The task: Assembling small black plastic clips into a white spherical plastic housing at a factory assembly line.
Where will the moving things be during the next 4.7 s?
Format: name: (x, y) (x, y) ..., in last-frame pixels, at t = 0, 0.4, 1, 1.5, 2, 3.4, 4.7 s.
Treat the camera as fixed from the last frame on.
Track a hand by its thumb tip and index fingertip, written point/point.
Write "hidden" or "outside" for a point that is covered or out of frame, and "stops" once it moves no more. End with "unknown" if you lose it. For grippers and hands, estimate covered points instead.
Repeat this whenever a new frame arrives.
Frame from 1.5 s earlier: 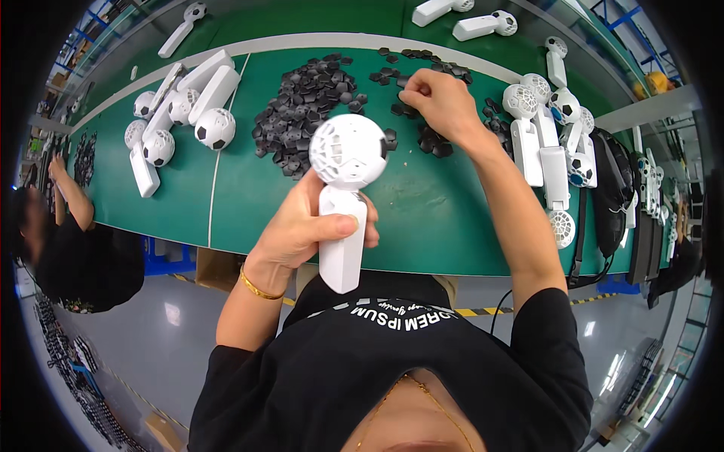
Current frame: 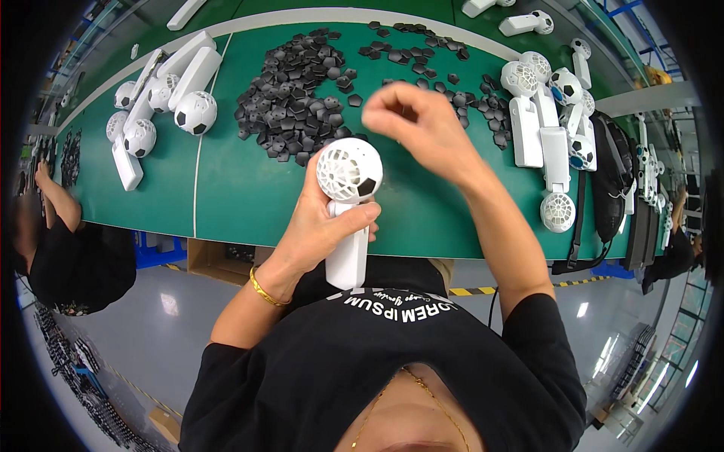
white handheld fan with spherical housing: (348, 201) (342, 204) (339, 203) (337, 206) (339, 209) (344, 215) (344, 216)
black pentagonal plastic clip: (366, 186) (365, 191) (367, 193) (365, 197) (368, 203) (371, 212) (374, 212)
black pentagonal plastic clip: (354, 101) (358, 100) (367, 157) (368, 164) (369, 167) (378, 181) (378, 183)
left hand: (376, 212)/(344, 151) (369, 206)/(343, 149) (368, 209)/(343, 146) (365, 213)/(343, 149) (366, 218)/(345, 151) stops
right hand: (365, 124)/(374, 120) (363, 97)/(367, 89) (370, 148)/(381, 159) (364, 152)/(378, 159) (367, 159)/(385, 169) (374, 183)/(386, 171) (372, 168)/(391, 178)

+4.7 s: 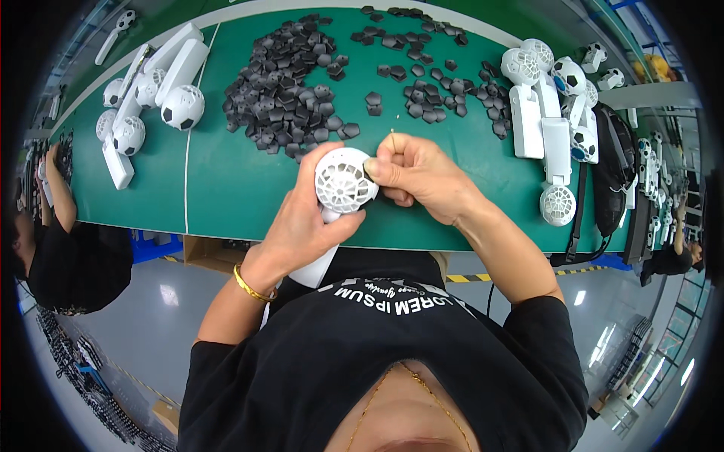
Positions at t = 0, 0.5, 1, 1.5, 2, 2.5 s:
white handheld fan with spherical housing: (335, 207) (336, 203) (325, 208) (305, 195) (313, 201) (345, 188)
black pentagonal plastic clip: (366, 202) (367, 199) (355, 202) (320, 185) hidden hidden
black pentagonal plastic clip: (370, 173) (372, 168) (358, 170) (323, 155) (340, 167) hidden
black pentagonal plastic clip: (374, 110) (374, 107) (372, 109) (375, 126) (379, 146) (383, 172)
left hand: (359, 212)/(338, 144) (356, 212)/(341, 141) (351, 214)/(330, 145) (325, 199)/(313, 138) (328, 208)/(325, 141) (345, 205)/(347, 154)
right hand: (363, 157)/(383, 167) (379, 95)/(392, 89) (380, 115)/(381, 103) (357, 100)/(359, 95) (373, 149)/(369, 140) (379, 159)/(385, 163)

